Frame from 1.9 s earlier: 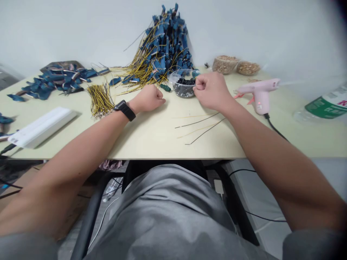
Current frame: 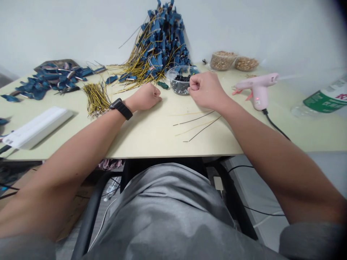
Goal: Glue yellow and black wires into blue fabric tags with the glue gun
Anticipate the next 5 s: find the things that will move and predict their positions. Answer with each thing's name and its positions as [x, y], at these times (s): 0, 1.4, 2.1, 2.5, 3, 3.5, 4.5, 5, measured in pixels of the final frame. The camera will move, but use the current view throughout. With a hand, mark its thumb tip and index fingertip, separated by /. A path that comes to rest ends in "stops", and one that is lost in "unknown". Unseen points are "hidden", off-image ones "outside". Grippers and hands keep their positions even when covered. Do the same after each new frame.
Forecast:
yellow and black wire pair: hidden hidden hidden hidden hidden hidden [101, 82] [77, 61]
left hand: [159, 99]/[150, 96] [152, 92]/[153, 92] [151, 94]/[148, 94] [154, 91]/[149, 93] [138, 84]/[137, 87] [114, 105]/[114, 104] [114, 69]/[98, 67] [101, 28]/[81, 29]
right hand: [187, 95]/[197, 89] [203, 63]/[215, 54] [194, 74]/[198, 82] [195, 79]/[200, 87] [192, 85]/[199, 92] [191, 87]/[198, 93] [197, 91]/[197, 93] [202, 92]/[196, 93]

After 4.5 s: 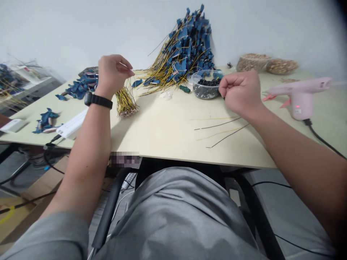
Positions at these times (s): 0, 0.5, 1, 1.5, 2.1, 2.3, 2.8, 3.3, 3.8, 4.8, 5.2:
yellow and black wire pair: [130, 85] [115, 67] [144, 95] [167, 116] [167, 119] [168, 121] [167, 120] [163, 120] stops
blue fabric tag: hidden hidden hidden hidden hidden hidden hidden hidden hidden [142, 81] [149, 58]
left hand: [142, 74]/[129, 72] [138, 39]/[122, 41] [154, 52]/[149, 38] [184, 118]/[189, 106] [188, 121]/[188, 108] [191, 121]/[188, 107] [159, 84]/[157, 83] [147, 82]/[146, 80] [153, 76]/[143, 76] [144, 83]/[140, 81] [148, 62]/[148, 65]
right hand: [223, 96]/[223, 97] [228, 97]/[223, 98] [217, 94]/[221, 98] [192, 112]/[192, 111] [188, 116]/[191, 116] [193, 116]/[193, 117] [198, 111]/[200, 112] [196, 113]/[197, 115] stops

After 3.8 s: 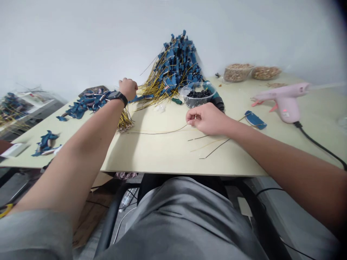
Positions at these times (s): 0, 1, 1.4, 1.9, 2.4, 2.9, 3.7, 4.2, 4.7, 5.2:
yellow and black wire pair: [158, 133] [158, 133] [157, 133] [163, 132] [162, 129] [162, 130] [163, 129] [151, 125] [153, 131] [156, 128]
blue fabric tag: hidden [137, 97] [141, 78] [178, 118] [179, 120] [178, 119] [183, 125] [183, 125] [181, 123] [182, 117]
left hand: [146, 92]/[138, 93] [140, 98]/[135, 97] [141, 80]/[140, 84] [179, 118]/[176, 118] [177, 117]/[168, 117] [175, 121]/[177, 118] [185, 124]/[182, 126] [174, 117]/[171, 118] [175, 120]/[174, 122] [176, 115]/[175, 120]
right hand: [190, 124]/[190, 126] [190, 123]/[190, 126] [190, 122]/[189, 126] [188, 123]/[188, 126] [189, 122]/[189, 123] [186, 123]/[188, 123] [187, 121]/[188, 122] [180, 119]/[180, 114] [182, 118]/[182, 120] [187, 114]/[184, 117]

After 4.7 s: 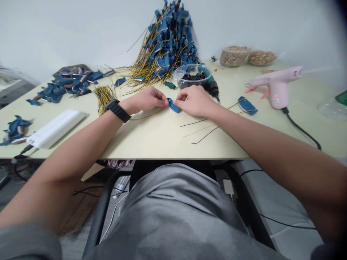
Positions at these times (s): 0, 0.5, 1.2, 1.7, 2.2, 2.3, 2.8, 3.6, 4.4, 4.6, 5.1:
yellow and black wire pair: [145, 117] [148, 114] [152, 111] [152, 111] [152, 111] [152, 111] [153, 111] [154, 111] [157, 110] stops
blue fabric tag: [174, 106] [175, 99] [179, 95] [179, 95] [180, 95] [180, 95] [181, 96] [180, 95] [180, 93] stops
left hand: [167, 106]/[167, 107] [169, 100]/[168, 105] [172, 96]/[167, 102] [174, 93]/[166, 103] [174, 93]/[167, 102] [174, 93]/[167, 101] [175, 92]/[166, 102] [172, 92]/[167, 102] [172, 89]/[172, 100] stops
right hand: [175, 103]/[175, 106] [181, 99]/[177, 102] [176, 98]/[172, 93] [178, 98]/[170, 89] [176, 99]/[170, 90] [175, 99]/[169, 90] [178, 98]/[170, 92] [173, 100]/[170, 93] [175, 93]/[170, 88] [179, 92]/[171, 85] [179, 92]/[170, 87]

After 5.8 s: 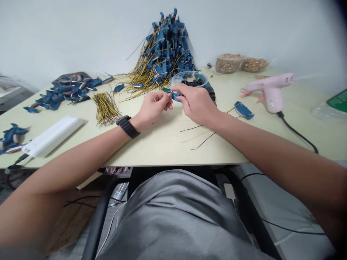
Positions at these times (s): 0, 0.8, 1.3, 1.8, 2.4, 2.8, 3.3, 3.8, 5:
yellow and black wire pair: [159, 115] [162, 113] [163, 113] [163, 114] [165, 110] stops
left hand: [174, 92]/[169, 106] [180, 83]/[167, 101] [179, 86]/[168, 102] [179, 91]/[168, 103] [177, 96]/[172, 94] [177, 98]/[174, 96] [176, 96]/[174, 95] [175, 94]/[175, 96] [180, 95]/[170, 92]
right hand: [176, 97]/[168, 94] [180, 93]/[166, 87] [179, 94]/[170, 88] [175, 94]/[172, 93] [174, 99]/[175, 92] [176, 98]/[176, 92] [176, 100]/[175, 92] [179, 96]/[177, 90] [179, 98]/[172, 93]

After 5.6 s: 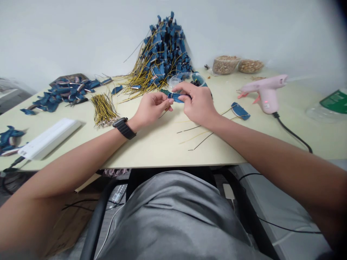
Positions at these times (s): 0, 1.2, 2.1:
left hand: [181, 100]/[167, 109] [175, 102]/[174, 93] [176, 100]/[173, 91]
right hand: [176, 98]/[170, 94] [174, 101]/[178, 91] [167, 100]/[177, 92]

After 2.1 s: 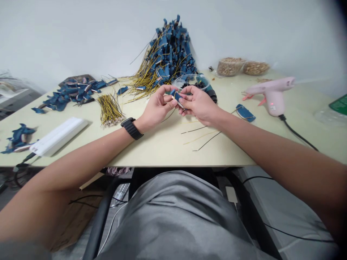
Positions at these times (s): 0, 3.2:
left hand: [180, 101]/[177, 92] [174, 95]/[168, 90]

